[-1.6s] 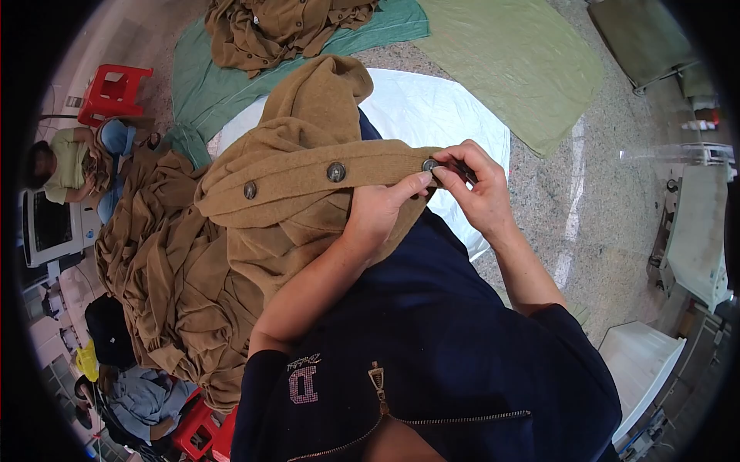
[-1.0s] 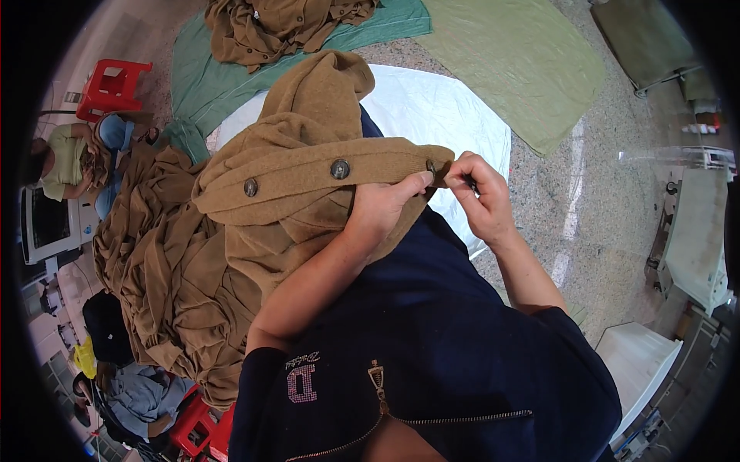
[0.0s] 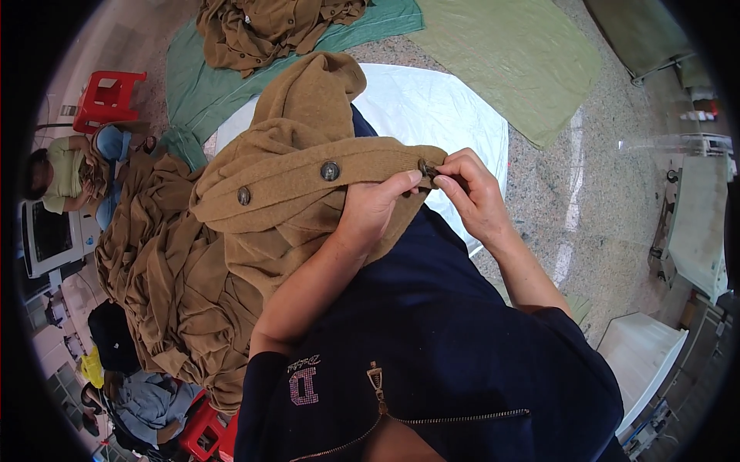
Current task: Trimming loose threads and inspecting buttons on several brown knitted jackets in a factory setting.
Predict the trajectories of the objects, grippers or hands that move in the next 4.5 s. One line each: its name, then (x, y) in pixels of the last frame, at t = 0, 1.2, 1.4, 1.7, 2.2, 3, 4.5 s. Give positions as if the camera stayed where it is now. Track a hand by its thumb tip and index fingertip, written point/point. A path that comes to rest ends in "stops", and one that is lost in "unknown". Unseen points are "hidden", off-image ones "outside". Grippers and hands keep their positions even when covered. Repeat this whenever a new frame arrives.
black thread snips: (451, 180) (446, 175) (465, 171) (448, 166) (455, 160) (439, 175) hidden
left hand: (412, 175)/(411, 159) (339, 145)/(368, 129) (319, 147)/(341, 125) (331, 148)/(357, 132) (378, 152)/(395, 164) (412, 164)/(410, 171) (419, 164)/(415, 176)
right hand: (437, 179)/(442, 174) (424, 175)/(432, 159) (446, 165)/(451, 158) (435, 169)/(439, 156) (426, 162)/(427, 159) (442, 189)/(442, 152) (440, 169)/(435, 154)

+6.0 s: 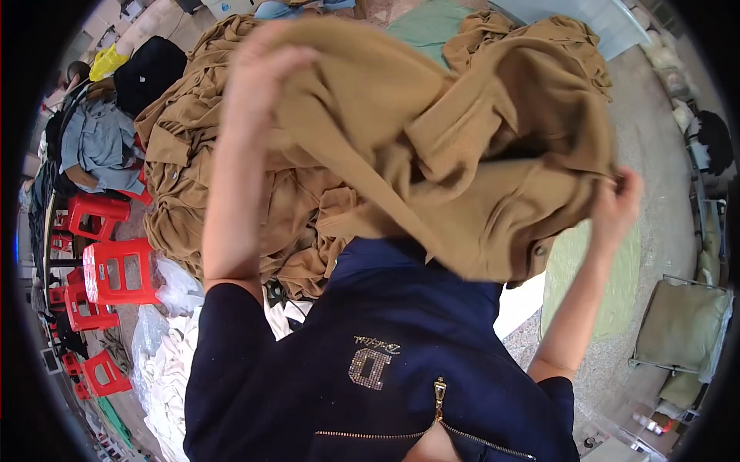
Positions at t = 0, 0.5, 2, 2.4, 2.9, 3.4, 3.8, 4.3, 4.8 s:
brown knitted jacket: (451, 150) (464, 225) (417, 214) (432, 218) (439, 216) (427, 215) (428, 203) (438, 208) (439, 207)
black thread snips: hidden hidden (425, 251) (451, 272) (424, 307) (455, 261) (444, 284) (452, 227) (466, 213)
left hand: (310, 52)/(313, 28) (357, 273)/(354, 256) (337, 304)/(336, 285) (404, 243)/(403, 225) (369, 198)/(367, 182) (357, 192)/(354, 193) (427, 224)/(429, 219) (426, 222)/(428, 201) (430, 216)/(415, 203)
right hand: (607, 177)/(613, 168) (643, 317)/(646, 315) (438, 250)/(429, 241) (449, 275)/(436, 261) (432, 285)/(421, 271) (443, 258)/(437, 243) (436, 254)/(434, 239) (433, 214)/(444, 190) (445, 210)/(454, 208)

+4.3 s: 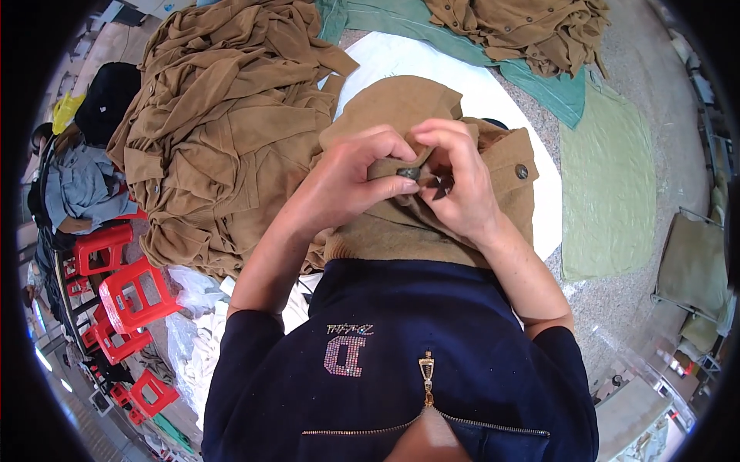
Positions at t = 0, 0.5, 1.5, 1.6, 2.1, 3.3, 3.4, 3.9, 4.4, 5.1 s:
brown knitted jacket: (422, 167) (424, 164) (412, 169) (410, 168) (411, 161) (406, 163) (407, 163) (410, 161) (415, 170) (418, 173)
black thread snips: (442, 187) (458, 165) (488, 219) (477, 235) (446, 234) (455, 188) (456, 187) (469, 180) (477, 176) (490, 172)
left hand: (410, 187)/(408, 161) (416, 176)/(395, 165) (366, 166)/(355, 170) (384, 163)/(376, 168) (423, 191)/(426, 180) (420, 201)/(422, 170) (422, 201)/(425, 172) (425, 193)/(421, 178) (347, 201)/(337, 189) (354, 159)/(352, 159)
right hand: (417, 175)/(424, 146) (433, 165)/(443, 162) (472, 191)/(471, 174) (460, 197)/(457, 181) (436, 202)/(437, 196) (442, 190)/(442, 176) (444, 188)/(444, 178) (446, 185)/(452, 177) (486, 178)/(476, 164) (483, 178)/(486, 158)

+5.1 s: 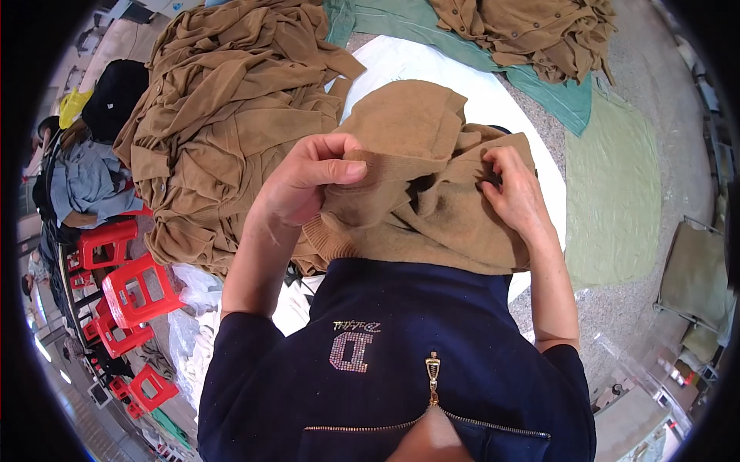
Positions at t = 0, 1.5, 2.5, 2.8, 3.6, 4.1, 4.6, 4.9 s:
brown knitted jacket: (422, 179) (419, 163) (419, 175) (430, 174) (429, 160) (428, 175) (422, 162) (433, 156)
black thread snips: (494, 179) (464, 190) (492, 182) (518, 176) (485, 243) (482, 226) (478, 208) (465, 197)
left hand: (358, 164)/(357, 164) (429, 198)/(424, 174) (369, 182)/(361, 174) (383, 189)/(383, 184) (451, 165)/(453, 165) (423, 127)/(427, 134) (443, 177)/(435, 161) (435, 202)/(442, 183)
right hand: (487, 184)/(490, 165) (441, 189)/(450, 179) (497, 188)/(491, 170) (521, 186)/(521, 168) (465, 208)/(469, 191) (484, 211)/(486, 195) (457, 190)/(452, 174) (436, 202)/(447, 172)

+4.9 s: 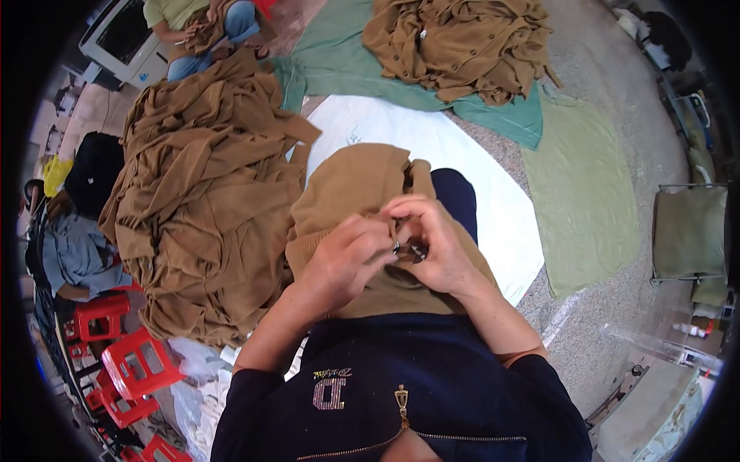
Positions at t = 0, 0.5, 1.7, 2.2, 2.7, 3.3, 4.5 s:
brown knitted jacket: (376, 219) (385, 214) hidden (476, 79) stops
black thread snips: (416, 248) (417, 238) hidden hidden (408, 186) hidden (497, 207)
brown knitted jacket: hidden hidden (314, 274) (319, 272) (263, 255) (393, 208) (396, 227)
left hand: (389, 259)/(389, 242) (392, 252)/(385, 240) (267, 242)/(261, 242) (329, 284)/(317, 285) (255, 218)/(261, 212) (318, 208)/(312, 179) (447, 247)/(455, 243)

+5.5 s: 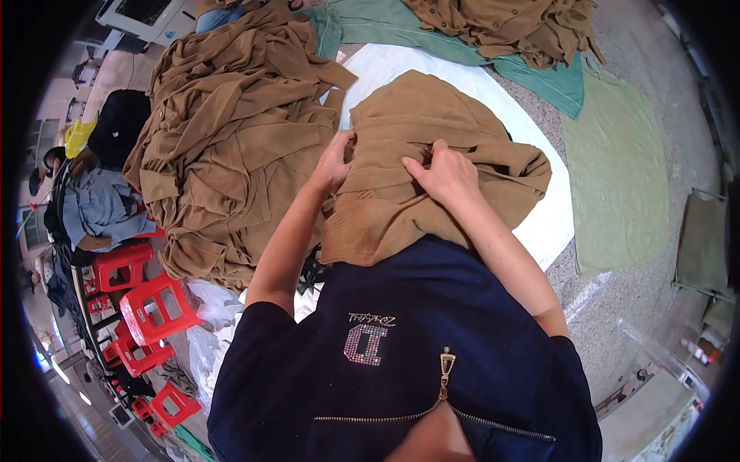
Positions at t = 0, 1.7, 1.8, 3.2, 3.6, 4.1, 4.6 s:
black thread snips: hidden (525, 223) (527, 224) hidden (483, 193) (470, 171) (487, 153)
brown knitted jacket: (422, 167) (422, 149) (421, 150) (479, 181) (407, 165) (408, 150) (412, 150)
left hand: (361, 155)/(355, 139) (329, 216)/(328, 208) (329, 215)/(328, 208) (423, 58)/(431, 46) (436, 152)/(442, 147) (433, 177)/(436, 144) (447, 161)/(433, 144)
right hand: (412, 165)/(436, 160) (510, 219)/(521, 209) (512, 221)/(521, 212) (687, 234)/(710, 229) (465, 172)/(465, 163) (440, 170)/(450, 140) (463, 156)/(473, 143)

